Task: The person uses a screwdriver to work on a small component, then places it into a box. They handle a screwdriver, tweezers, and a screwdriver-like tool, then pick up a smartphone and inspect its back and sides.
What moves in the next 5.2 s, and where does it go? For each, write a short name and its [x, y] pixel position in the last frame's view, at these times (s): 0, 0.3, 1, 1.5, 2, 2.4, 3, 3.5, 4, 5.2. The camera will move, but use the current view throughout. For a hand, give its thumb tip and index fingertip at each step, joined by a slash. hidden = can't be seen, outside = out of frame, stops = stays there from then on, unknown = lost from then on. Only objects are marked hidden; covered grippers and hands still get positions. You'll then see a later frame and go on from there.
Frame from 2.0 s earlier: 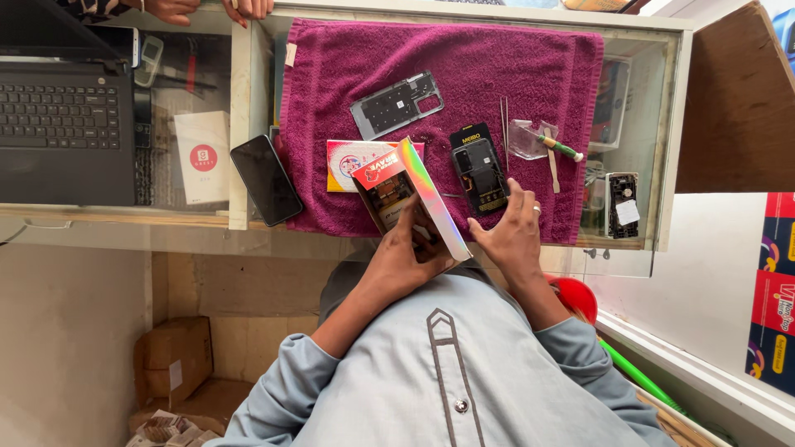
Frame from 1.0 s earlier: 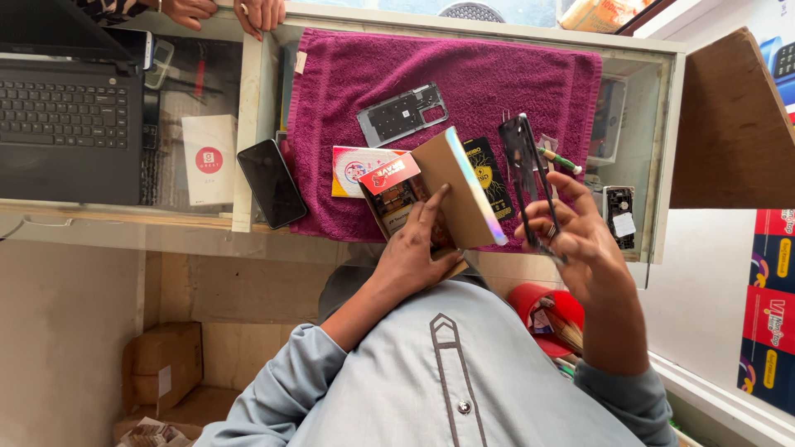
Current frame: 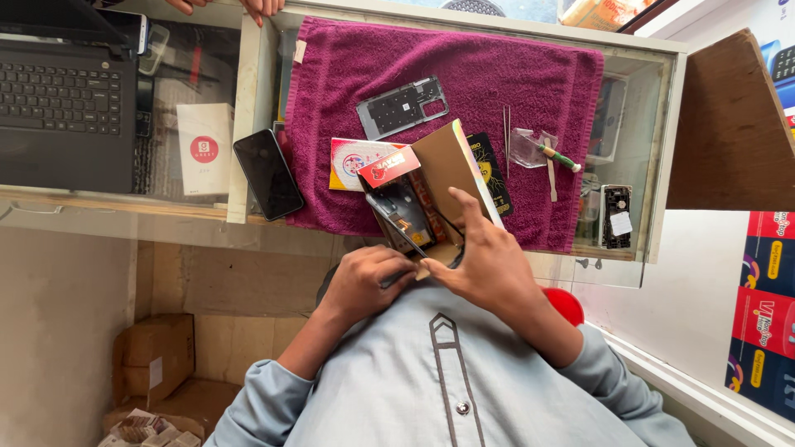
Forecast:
red Super Brave box: [425, 201] [424, 201] [429, 194] [420, 202] [415, 204] [400, 197] [396, 189] [583, 122] [654, 100] [659, 105]
left hand: [414, 276]/[411, 268] [420, 282]/[409, 272] [420, 276]/[412, 267] [420, 266]/[399, 202] [414, 232]/[385, 169] [400, 224]/[353, 176] [378, 197]/[354, 159] [383, 201]/[365, 165] [391, 195]/[391, 178] [508, 158]/[507, 150]
right hand: [425, 266]/[456, 186] [411, 253]/[442, 181] [403, 237]/[433, 185] [481, 238]/[522, 201] [454, 247]/[463, 180] [389, 232]/[419, 159] [385, 232]/[396, 162] [564, 139]/[642, 75] [631, 111]/[710, 62] [558, 170]/[565, 173]

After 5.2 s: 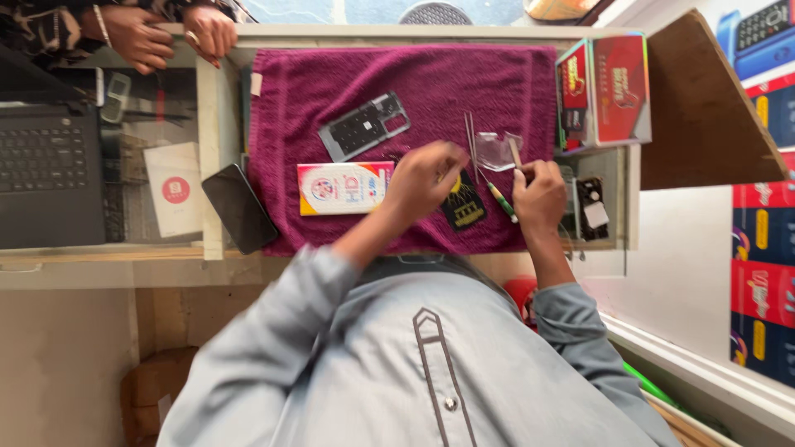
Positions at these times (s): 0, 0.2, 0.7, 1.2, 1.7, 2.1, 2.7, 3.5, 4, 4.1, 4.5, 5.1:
green-handled screwdriver: [498, 197] [498, 197] [498, 197] [498, 197] [498, 197] [498, 197] [498, 197] [503, 163] stops
flat metal pry tool: [517, 159] [530, 162] [531, 171] [529, 176] stops
clear plastic wrapper: [497, 150] [506, 151] [506, 126] [524, 143] [551, 196] [640, 167] [612, 176] stops
left hand: [460, 169]/[458, 162] [496, 140]/[496, 126] [491, 112]/[490, 114] [509, 144]/[511, 132] [529, 205]/[534, 185] [455, 227]/[457, 213] [400, 233]/[400, 219] [424, 220]/[422, 212] [414, 216]/[411, 211] [414, 214]/[409, 213] [413, 216]/[407, 215] [412, 221]/[412, 222]
right hand: [518, 170]/[525, 172] [533, 168]/[535, 169] [525, 178]/[541, 162] [535, 176]/[533, 162] [552, 195]/[551, 177] [623, 170]/[655, 155] [536, 190]/[542, 185] [480, 162]/[484, 157] [498, 164]/[499, 173] [507, 182]/[504, 197] [517, 287]/[514, 277] [442, 232]/[441, 205]

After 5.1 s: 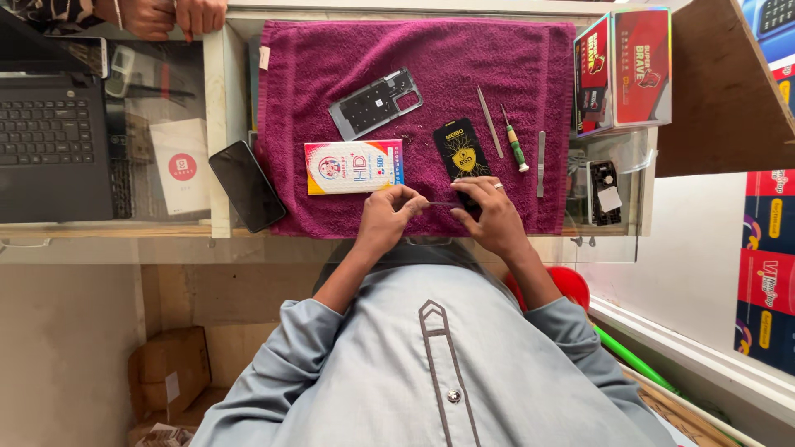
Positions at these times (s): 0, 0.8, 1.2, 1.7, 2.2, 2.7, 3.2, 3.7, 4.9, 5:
green-handled screwdriver: [513, 142] [513, 142] [513, 142] [513, 142] [513, 142] [541, 145] [559, 154] stops
metal tweezers: [491, 122] [491, 122] [491, 122] [491, 122] [491, 122] [491, 122] [489, 114] [546, 153] [555, 169] [555, 169]
white and pink HD box: [354, 166] [354, 166] [354, 166] [354, 166] [354, 166] [354, 166] [354, 166] [354, 166] [374, 189] [373, 190]
thin dark adhesive strip: [441, 204] [525, 256] hidden hidden hidden hidden hidden hidden hidden hidden
left hand: [425, 200]/[424, 202] [445, 206]/[448, 194] [408, 192]/[413, 181] [400, 193]/[404, 182] [393, 198]/[397, 187] [374, 202]/[377, 191] [381, 203]/[383, 192] [344, 167]/[341, 155] [364, 185]/[352, 160] [363, 188]/[351, 160]
right hand: [455, 213]/[455, 185] [528, 254]/[528, 251] [579, 265]/[583, 280] [593, 273]/[600, 275] [550, 168]/[555, 161] [537, 152]/[545, 150] [492, 124]/[502, 123] [545, 161]/[552, 166] [425, 145]/[428, 139] [422, 144]/[425, 139]

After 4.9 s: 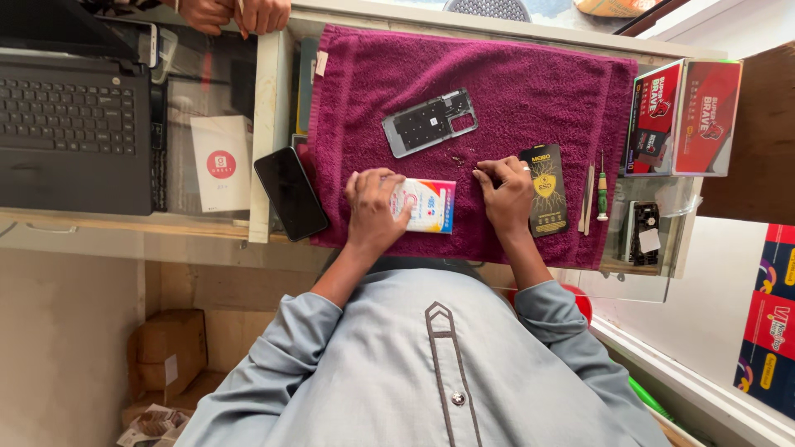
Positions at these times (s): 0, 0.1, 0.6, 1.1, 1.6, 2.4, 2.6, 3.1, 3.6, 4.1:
left hand: [410, 205]/[401, 178] [409, 208]/[401, 179] [400, 211]/[393, 177] [393, 208]/[386, 173] [406, 212]/[401, 178] [417, 201]/[412, 182] [440, 167]/[438, 162] [455, 156]/[450, 157] [455, 161]/[450, 162] [452, 172]/[445, 165]
right hand: [476, 171]/[480, 165] [473, 169]/[477, 165] [489, 163]/[493, 168] [536, 307]/[535, 306] [470, 155]/[476, 143] [471, 151]/[474, 148] [476, 154]/[480, 153] [469, 154]/[475, 153] [464, 159]/[470, 155] [464, 159]/[469, 156]

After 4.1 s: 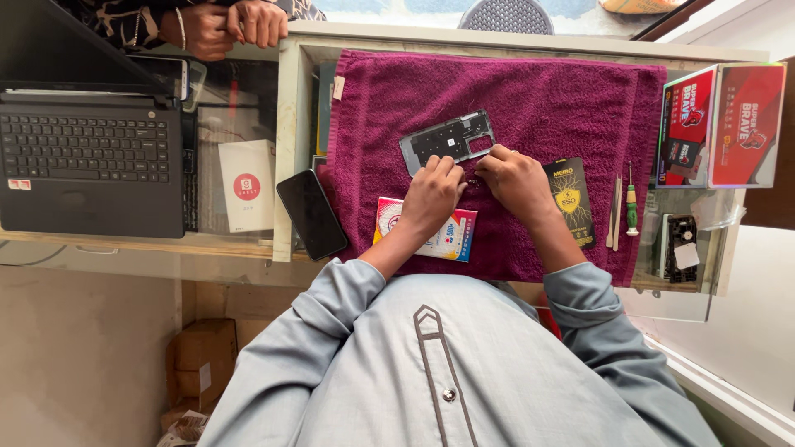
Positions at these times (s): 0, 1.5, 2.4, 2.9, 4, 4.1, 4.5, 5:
left hand: [465, 186]/[457, 180] [430, 137]/[429, 125] [461, 183]/[459, 173] [464, 183]/[457, 183] [461, 194]/[459, 185] [459, 195]/[457, 186] [461, 194]/[458, 187] [483, 184]/[482, 179]
right hand: [477, 173]/[483, 170] [454, 138]/[459, 134] [473, 184]/[480, 178] [457, 147]/[460, 141] [478, 186]/[483, 179] [481, 185]/[484, 179] [493, 180]/[494, 175] [491, 185]/[492, 180]

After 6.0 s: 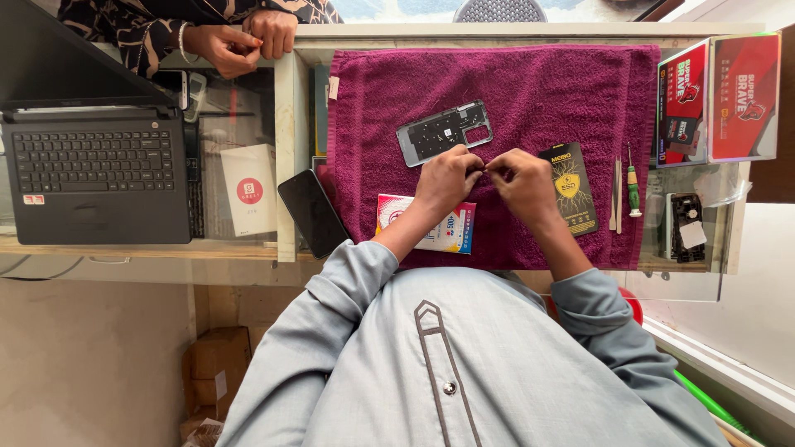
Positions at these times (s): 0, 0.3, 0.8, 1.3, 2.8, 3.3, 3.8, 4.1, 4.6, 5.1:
black and yellow screen protector: [568, 189] [568, 189] [568, 189] [568, 189] [568, 189] [568, 189] [568, 189] [574, 187] [601, 199] [602, 204]
left hand: [481, 175]/[479, 168] [478, 173]/[478, 165] [476, 170]/[471, 172] [473, 171]/[466, 172] [473, 181]/[467, 161] [450, 171]/[448, 153] [427, 164]/[409, 112] [430, 160]/[410, 110] [428, 153]/[405, 112] [427, 158]/[403, 111]
right hand: [490, 169]/[491, 165] [484, 172]/[486, 168] [509, 145]/[511, 144] [445, 128]/[445, 122] [477, 161]/[489, 160] [475, 132]/[476, 134] [488, 186]/[484, 174] [507, 186]/[518, 159] [513, 197]/[538, 156] [495, 208]/[512, 176]

